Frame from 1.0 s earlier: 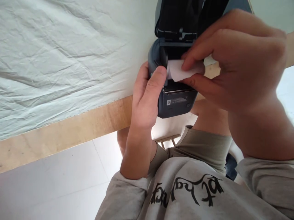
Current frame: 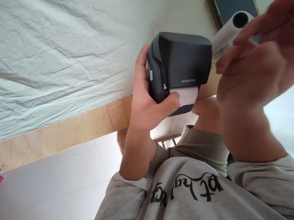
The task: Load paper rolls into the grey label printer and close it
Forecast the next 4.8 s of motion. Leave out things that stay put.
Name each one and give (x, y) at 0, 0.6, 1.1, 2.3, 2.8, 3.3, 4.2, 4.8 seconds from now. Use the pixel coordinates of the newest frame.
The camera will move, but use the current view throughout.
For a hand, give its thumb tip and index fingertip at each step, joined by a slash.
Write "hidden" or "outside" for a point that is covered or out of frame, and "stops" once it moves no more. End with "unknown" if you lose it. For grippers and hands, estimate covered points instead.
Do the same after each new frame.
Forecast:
grey label printer: (177, 73) (181, 74) (182, 77) (179, 90) (176, 86) (185, 80) (180, 81) (180, 79)
white paper roll with narrow core: (185, 95) (182, 100) (182, 97) (180, 93) (177, 92) (185, 98) (177, 91) (180, 90)
left hand: (178, 95)/(154, 45) (183, 72)/(177, 64) (184, 79)/(180, 69) (175, 70)/(171, 77) (149, 71)/(172, 63) (185, 77)/(181, 64) (176, 67)/(185, 67) (181, 68)/(183, 71)

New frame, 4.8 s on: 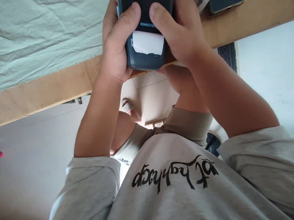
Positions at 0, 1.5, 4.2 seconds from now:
grey label printer: (146, 28) (138, 12) (141, 18)
white paper roll with narrow core: (148, 43) (141, 44) (181, 1)
left hand: outside/(135, 2) outside outside
right hand: (150, 9)/outside (147, 30)/outside outside

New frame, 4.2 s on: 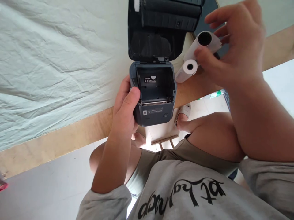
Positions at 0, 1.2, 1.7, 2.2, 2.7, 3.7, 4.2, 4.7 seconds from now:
thin paper roll with wide black core: (200, 46) (169, 87) (153, 87) (156, 93) (158, 108) (154, 111) (156, 111) (156, 95)
left hand: (134, 82)/(145, 72) (134, 82)/(146, 78) (134, 83)/(147, 80) (156, 107)/(139, 66) (157, 112)/(135, 64) (116, 82)/(147, 80) (131, 83)/(149, 83) (135, 89)/(149, 83)
right hand: (197, 54)/(203, 23) (171, 87)/(161, 59) (167, 84)/(156, 85) unknown

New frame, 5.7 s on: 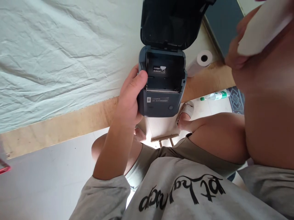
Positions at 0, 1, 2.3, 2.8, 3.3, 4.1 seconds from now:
white paper roll with narrow core: (200, 62) (200, 62) (171, 70) (167, 83) (169, 100) (166, 102)
left hand: (137, 65)/(157, 64) (148, 67)/(156, 63) (151, 67)/(159, 65) (163, 100)/(149, 53) (165, 100)/(152, 55) (143, 68)/(154, 80)

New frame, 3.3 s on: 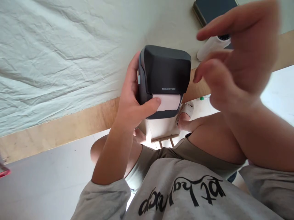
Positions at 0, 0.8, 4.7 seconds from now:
thin paper roll with wide black core: (213, 46) (213, 46) (178, 66)
left hand: (163, 102)/(149, 56) (140, 69)/(152, 82) (153, 79)/(151, 62)
right hand: (198, 71)/(192, 39) (170, 90)/(171, 49) (182, 73)/(180, 45)

